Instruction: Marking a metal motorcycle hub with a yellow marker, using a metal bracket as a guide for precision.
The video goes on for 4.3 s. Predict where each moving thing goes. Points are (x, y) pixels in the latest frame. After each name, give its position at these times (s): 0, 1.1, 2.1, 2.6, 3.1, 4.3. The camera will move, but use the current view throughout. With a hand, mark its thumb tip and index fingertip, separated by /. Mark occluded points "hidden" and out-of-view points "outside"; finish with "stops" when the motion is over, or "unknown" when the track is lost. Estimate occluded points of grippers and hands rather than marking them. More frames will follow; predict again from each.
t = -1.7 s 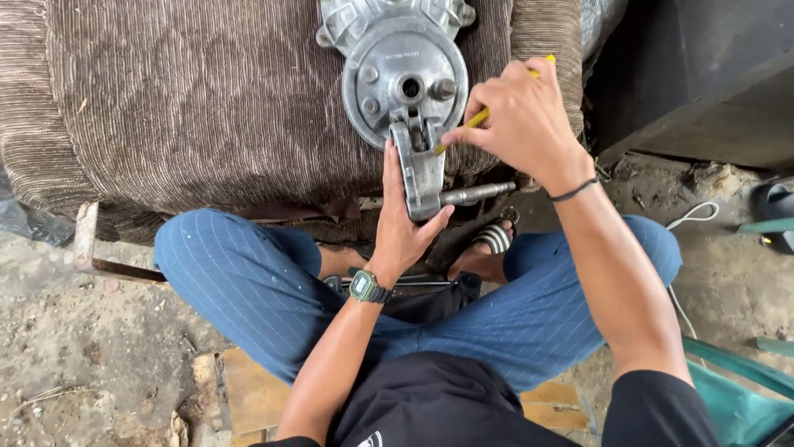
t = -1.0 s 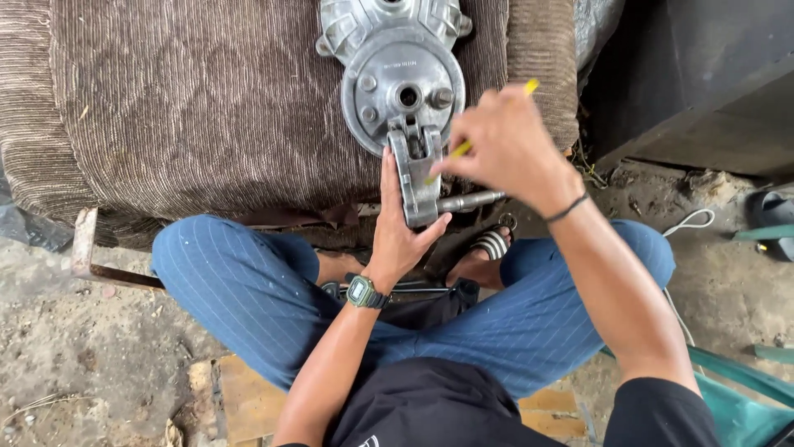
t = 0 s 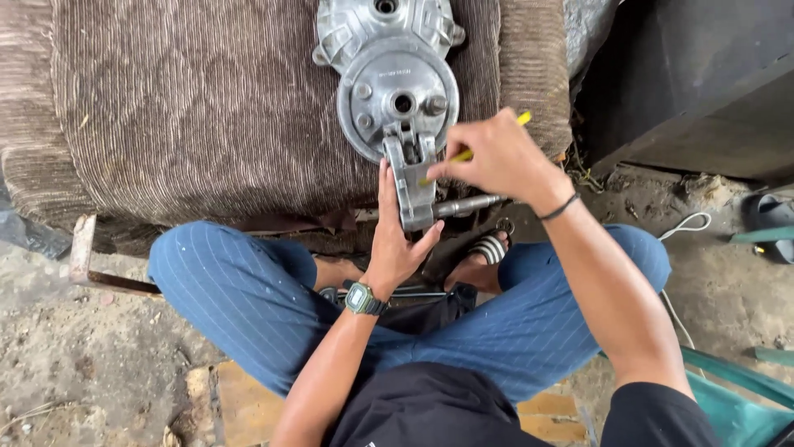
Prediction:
yellow marker: (475, 149) (456, 160) (484, 138) (482, 144) (476, 170) (482, 153)
right hand: (423, 178)/(456, 172) (411, 201)/(439, 183) (428, 162)/(460, 148) (423, 170)/(458, 160) (420, 183)/(438, 178) (433, 160)/(449, 164)

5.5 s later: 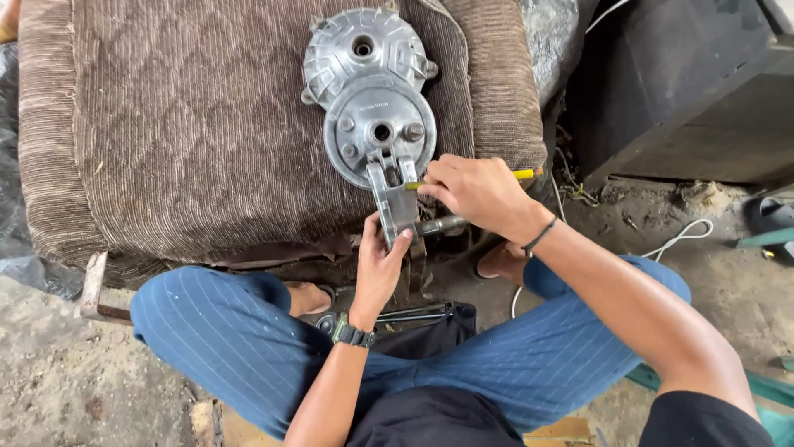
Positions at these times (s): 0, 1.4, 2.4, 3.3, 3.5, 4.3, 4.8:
yellow marker: (470, 180) (459, 189) (457, 197) (463, 173) (460, 190) (457, 192) (450, 201)
left hand: (406, 232)/(394, 210) (368, 89)/(377, 70) (373, 104)/(379, 81) (373, 104)/(380, 79) (372, 117)/(369, 80) (409, 228)/(383, 203) (406, 233)/(378, 200)
right hand: (421, 190)/(442, 184) (411, 206)/(431, 197) (407, 216)/(423, 210) (416, 190)/(440, 184) (410, 206)/(426, 201) (408, 206)/(429, 208) (405, 219)/(425, 219)

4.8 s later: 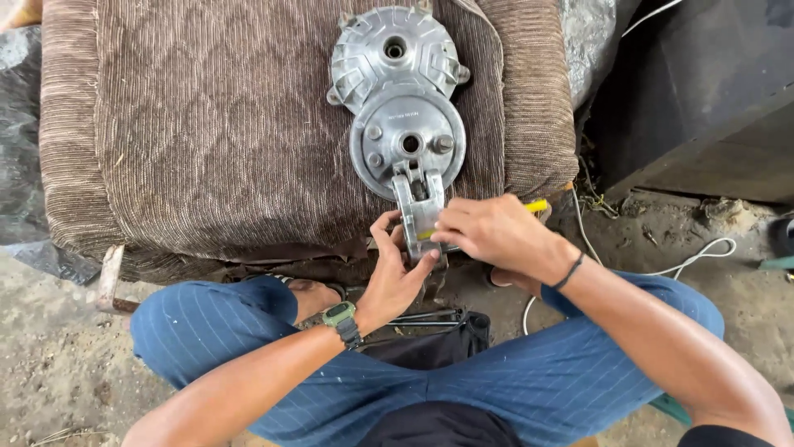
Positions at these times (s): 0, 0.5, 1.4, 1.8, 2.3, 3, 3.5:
yellow marker: (483, 220) (496, 203) (490, 213) (487, 209) (480, 218) (493, 196) (492, 196)
left hand: (433, 250)/(405, 213) (444, 256)/(409, 207) (460, 253)/(406, 195) (465, 255)/(406, 193) (460, 256)/(404, 194) (452, 252)/(405, 195) (412, 264)/(370, 210)
right hand: (434, 236)/(454, 236) (444, 215)/(467, 218) (437, 224)/(459, 225) (437, 223)/(455, 220) (431, 237)/(452, 232) (441, 210)/(464, 209) (442, 210)/(461, 209)

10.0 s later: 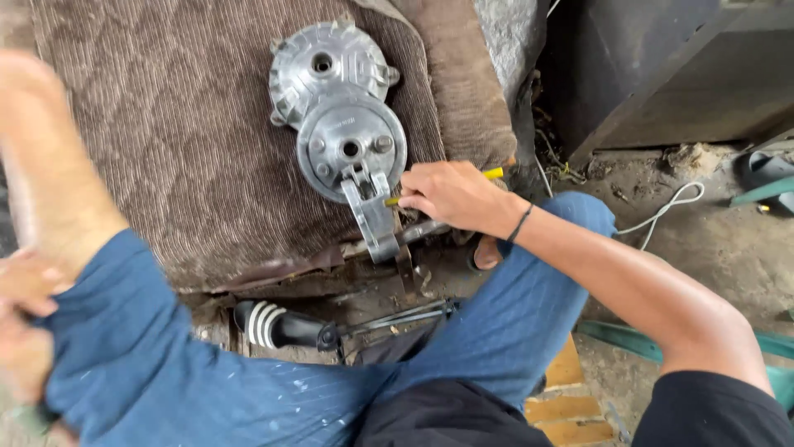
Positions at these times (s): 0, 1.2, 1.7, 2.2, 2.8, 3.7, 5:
yellow marker: (444, 187) (443, 202) (437, 197) (433, 193) (433, 198) (422, 193) (418, 181)
left hand: (66, 294)/(44, 309) (406, 243)/(345, 207) (399, 236)/(344, 209) (397, 239)/(350, 211) (394, 236)/(347, 206) (402, 243)/(354, 208) (401, 242)/(355, 212)
right hand: (401, 203)/(421, 198) (402, 214)/(419, 216) (396, 209)/(411, 214) (391, 206)/(409, 209) (392, 214)/(409, 213) (385, 226)/(401, 218) (382, 215)/(402, 208)

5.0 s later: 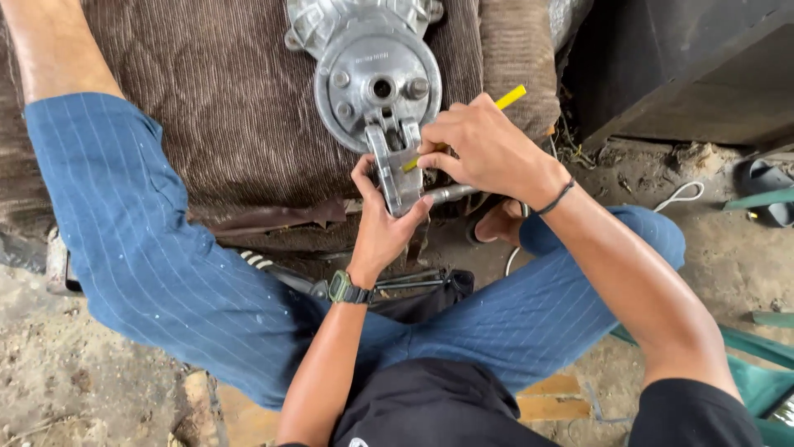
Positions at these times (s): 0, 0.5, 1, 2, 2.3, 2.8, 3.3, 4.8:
left hand: (429, 199)/(377, 158) (433, 203)/(380, 158) (432, 204)/(377, 156) (431, 201)/(377, 155) (425, 201)/(377, 158) (128, 39)/outside (239, 110)/(82, 3) (409, 327)/(404, 291)
right hand: (415, 164)/(438, 159) (420, 154)/(444, 147) (411, 169)/(435, 164) (410, 172)/(433, 159) (416, 167)/(438, 165) (416, 166)/(440, 158) (417, 160)/(445, 159) (409, 149)/(434, 148)

